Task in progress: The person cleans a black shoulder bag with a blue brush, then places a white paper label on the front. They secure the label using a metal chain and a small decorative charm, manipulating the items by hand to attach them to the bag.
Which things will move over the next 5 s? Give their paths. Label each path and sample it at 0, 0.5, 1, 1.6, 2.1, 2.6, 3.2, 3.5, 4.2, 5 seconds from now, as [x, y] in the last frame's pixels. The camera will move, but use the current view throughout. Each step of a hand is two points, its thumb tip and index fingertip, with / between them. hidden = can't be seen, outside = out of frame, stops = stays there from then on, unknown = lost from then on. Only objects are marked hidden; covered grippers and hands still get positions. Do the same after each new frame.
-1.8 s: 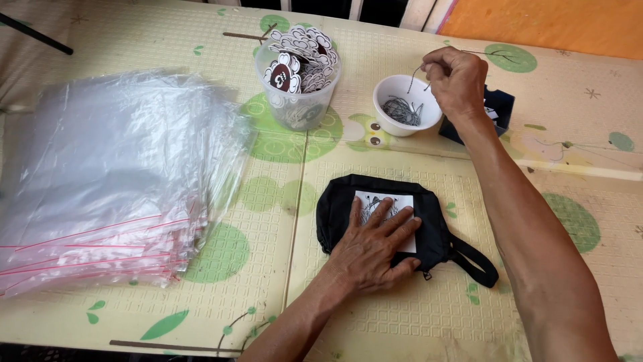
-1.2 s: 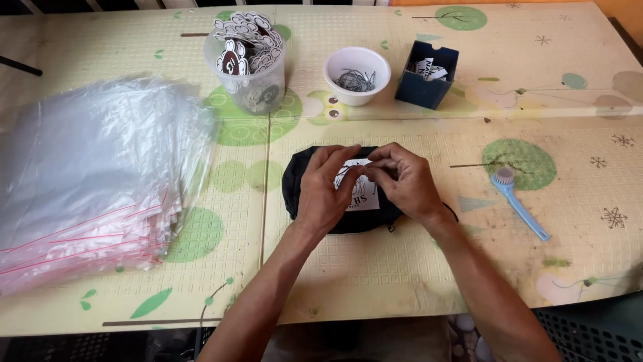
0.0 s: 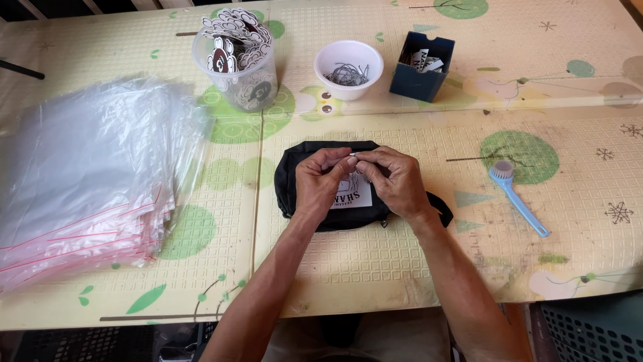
thin grey chain cord: [355, 157] [357, 160] [359, 165] [357, 164] [357, 163] [358, 162] [360, 162] [374, 170] [387, 220] [379, 218]
left hand: [356, 159]/[350, 149] [357, 161]/[351, 148] [352, 160]/[344, 151] [354, 160]/[344, 150] [355, 161]/[346, 153] [356, 162]/[348, 156] [359, 165]/[352, 150] [368, 171]/[361, 153] [376, 221]/[377, 207] [372, 221]/[370, 200]
right hand: [358, 161]/[354, 155] [356, 167]/[354, 157] [380, 146]/[360, 155] [362, 164]/[361, 157] [360, 163]/[356, 155] [356, 165]/[355, 158] [365, 160]/[361, 160] [383, 167]/[382, 170] [398, 221]/[395, 224] [383, 219]/[382, 221]

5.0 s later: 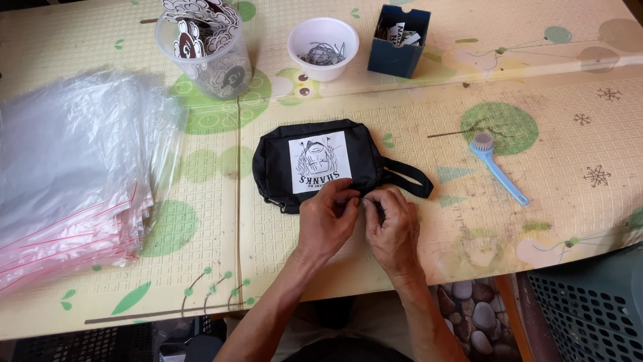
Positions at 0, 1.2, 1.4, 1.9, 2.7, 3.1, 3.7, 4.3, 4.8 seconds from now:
thin grey chain cord: [362, 199] [359, 201] [360, 200] [362, 195] [360, 195] [354, 186] stops
left hand: [355, 202]/[352, 181] [348, 199]/[356, 179] [350, 202]/[354, 176] [352, 203]/[359, 175] [348, 188]/[356, 170] stops
right hand: [366, 200]/[365, 201] [365, 199]/[363, 202] [365, 201]/[362, 203] [367, 199]/[363, 197] [367, 196]/[362, 197] [372, 193]/[357, 189] [358, 193]/[353, 194] stops

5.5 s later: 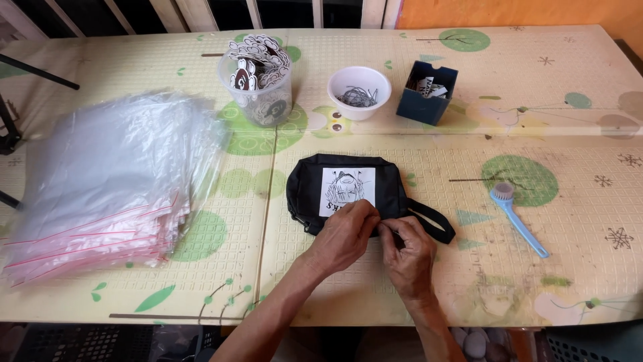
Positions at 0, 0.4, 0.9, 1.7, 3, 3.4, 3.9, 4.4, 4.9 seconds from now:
brown and white cartoon charm tag: hidden hidden hidden [314, 129] [369, 224] [373, 227] [372, 238] [372, 233] [376, 239]
left hand: [373, 218]/[371, 222] [247, 71]/[253, 74] [232, 57]/[237, 55] [288, 123]/[299, 123] [368, 228]/[373, 223] [368, 231]/[379, 229] [389, 257]/[382, 236] [375, 222]/[376, 208] [377, 224]/[376, 224]

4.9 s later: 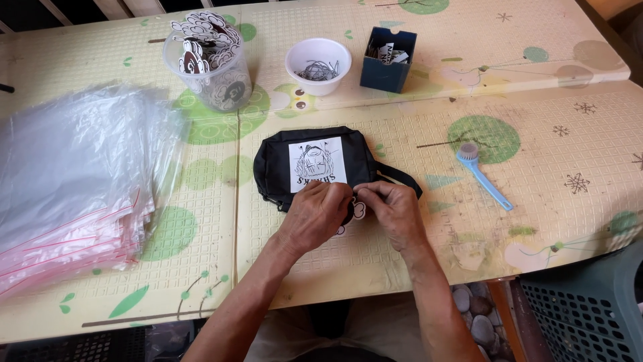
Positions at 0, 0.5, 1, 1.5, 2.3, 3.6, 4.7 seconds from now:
thin grey chain cord: [355, 191] [352, 194] [350, 196] [347, 199] [346, 201] [348, 194] [348, 203]
brown and white cartoon charm tag: [348, 212] [346, 215] [334, 205] [330, 198] [334, 195] [336, 187] [336, 187]
left hand: [348, 198]/[346, 198] [348, 199]/[346, 200] [339, 225]/[334, 178] [346, 216]/[342, 194] [346, 217]/[344, 197] [345, 199]/[348, 198] [345, 197]/[346, 197]
right hand: [361, 188]/[353, 187] [353, 197]/[348, 193] [351, 195]/[348, 195] [352, 194]/[349, 194] [354, 199]/[352, 202] [351, 190]/[353, 198] [353, 206]/[350, 200]

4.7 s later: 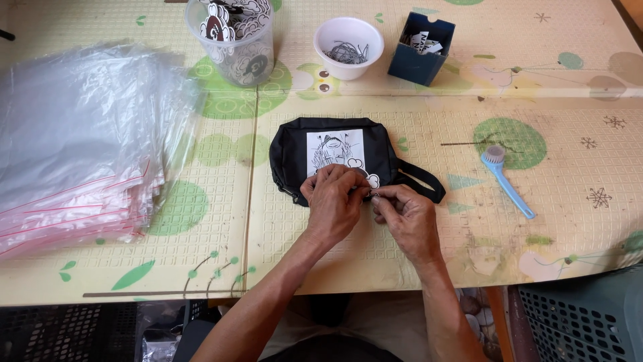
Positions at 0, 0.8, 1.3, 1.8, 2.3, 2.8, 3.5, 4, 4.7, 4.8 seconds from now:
right hand: [375, 199]/[371, 192] [372, 194]/[374, 193] [368, 193]/[370, 190] [368, 195]/[369, 191] [368, 194]/[371, 195] [368, 195]/[371, 195] [384, 205]/[382, 203] [377, 208]/[376, 208] [386, 200]/[379, 202] [379, 197]/[375, 194]

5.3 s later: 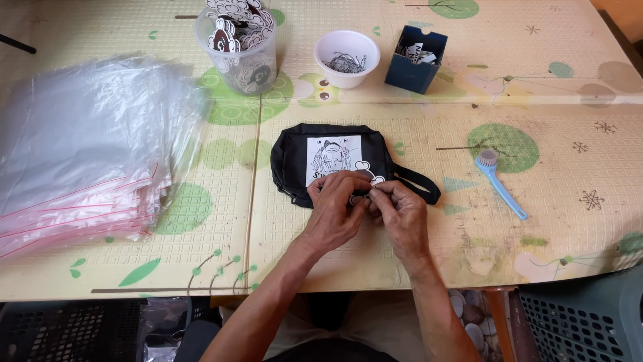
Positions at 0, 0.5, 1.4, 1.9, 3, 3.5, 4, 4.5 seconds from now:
thin grey chain cord: [369, 194] [368, 193] [369, 214] [371, 210] [369, 202] [370, 195] stops
right hand: [374, 190]/[369, 191] [373, 192]/[369, 192] [397, 193]/[387, 186] [378, 203]/[369, 212] [374, 193]/[369, 197] [375, 193]/[372, 195] stops

